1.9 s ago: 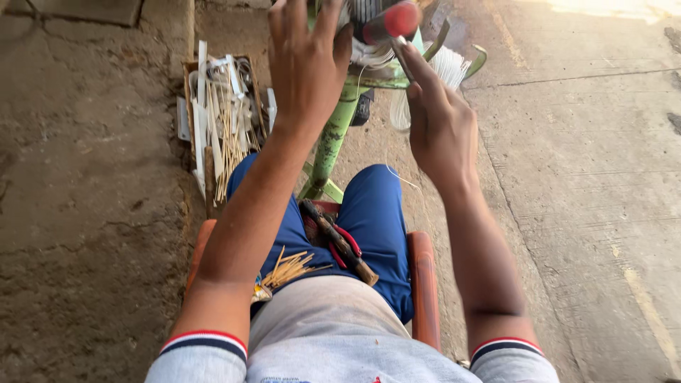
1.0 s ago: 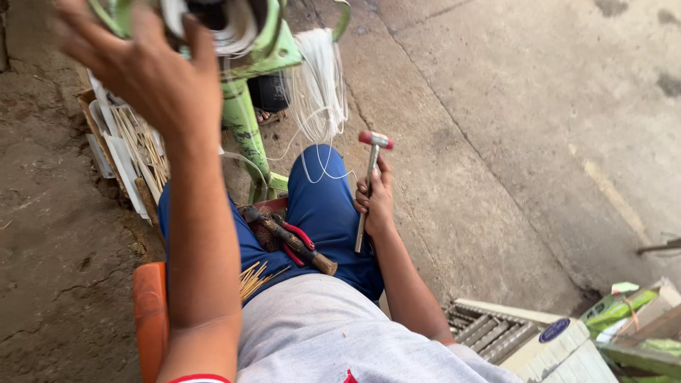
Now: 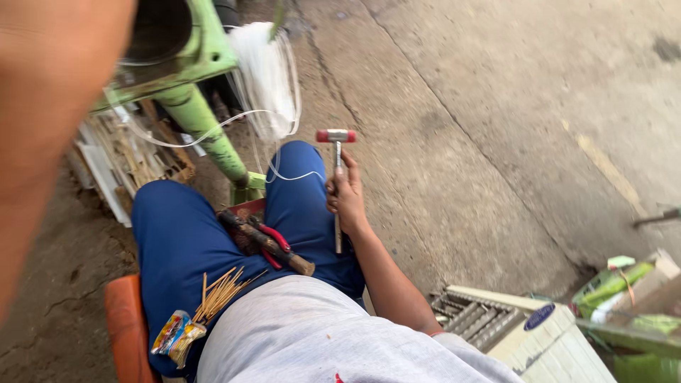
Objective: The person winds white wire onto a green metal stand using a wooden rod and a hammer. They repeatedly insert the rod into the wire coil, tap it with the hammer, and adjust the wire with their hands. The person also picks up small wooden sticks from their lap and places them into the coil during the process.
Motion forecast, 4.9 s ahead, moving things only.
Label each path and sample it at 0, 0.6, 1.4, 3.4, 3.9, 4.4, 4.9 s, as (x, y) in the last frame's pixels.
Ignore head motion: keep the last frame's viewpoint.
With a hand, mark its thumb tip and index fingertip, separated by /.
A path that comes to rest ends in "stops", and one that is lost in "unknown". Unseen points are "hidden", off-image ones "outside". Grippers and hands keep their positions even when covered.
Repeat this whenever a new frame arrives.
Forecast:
red-tipped mallet with metal handle: (337, 181) (360, 185) (224, 323) (198, 330) stops
coil of white wire: (266, 81) (266, 81) (266, 81) (266, 81) (266, 81) (266, 81) (294, 93)
dark cylindrical motor stator with white windings: (154, 27) (138, 41) stops
left hand: (196, 17)/(175, 11) (246, 259)/(225, 221) (237, 329)/(222, 333) (170, 17)/outside unknown
right hand: (340, 170)/(341, 152) (373, 177)/(365, 162) (278, 263)/(276, 245) outside unknown

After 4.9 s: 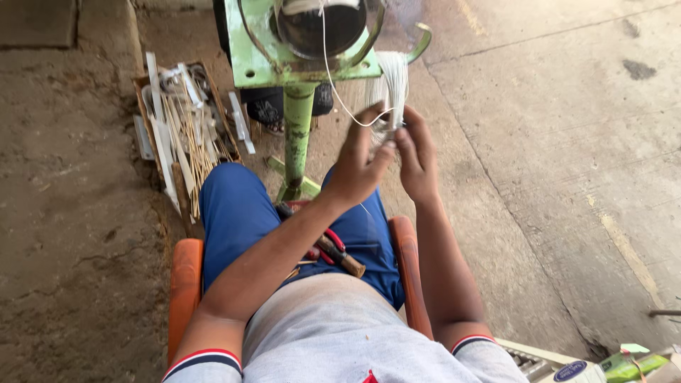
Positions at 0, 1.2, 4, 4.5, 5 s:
coil of white wire: (387, 101) (434, 155) (378, 95) stops
left hand: (389, 142)/(381, 104) (451, 149)/(462, 135) (320, 30)/(308, 9) (304, 19)/(303, 8) (308, 25)/outside
right hand: (400, 130)/(398, 105) (458, 161)/(476, 116) unknown

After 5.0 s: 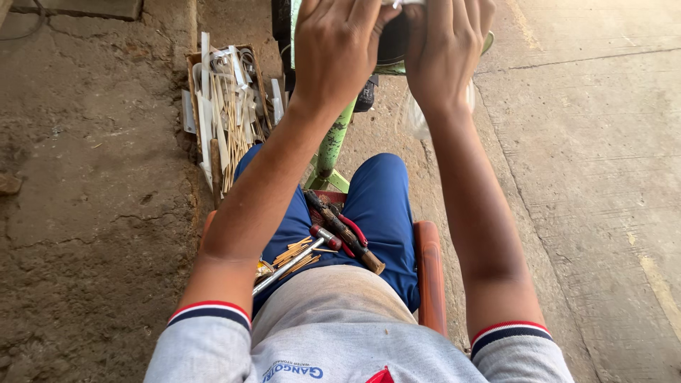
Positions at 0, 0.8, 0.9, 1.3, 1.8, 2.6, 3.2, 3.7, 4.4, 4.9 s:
small colourful foil packet: (263, 270) (263, 270) (263, 270) (263, 270) (263, 270) (263, 270) (263, 270) (263, 270) (263, 270) (239, 258)
left hand: (393, 6)/outside (217, 168)/(210, 160) (214, 176)/(209, 170) (224, 179)/(222, 180) (225, 180)/(225, 182) (221, 167)/(218, 162) (302, 95)/(290, 57) (305, 90)/(295, 56) (271, 209)/(263, 193) (245, 249)/(244, 239)

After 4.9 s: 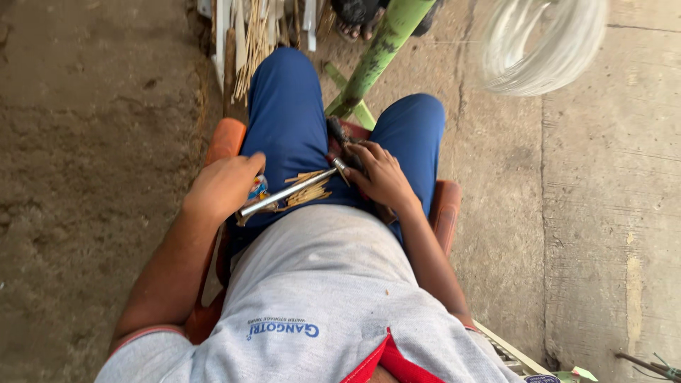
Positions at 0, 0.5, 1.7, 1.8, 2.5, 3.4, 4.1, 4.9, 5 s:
small colourful foil packet: (256, 191) (355, 166) (349, 181) (347, 185) (355, 177) (366, 190) (367, 189) (355, 183) (354, 182)
left hand: (252, 178)/(253, 168) (331, 150)/(333, 137) (324, 183)/(311, 175) (323, 181)/(310, 174) (318, 168)/(318, 156) (344, 199)/(330, 199) (348, 198)/(338, 195) (323, 183)/(322, 177) (324, 183)/(323, 177)
right hand: (346, 171)/(350, 142) (343, 178)/(348, 148) (342, 196)/(337, 172) (340, 200)/(336, 176) (347, 189)/(341, 166) (359, 189)/(342, 178) (358, 185)/(347, 179) (355, 178)/(345, 173) (357, 175)/(345, 171)

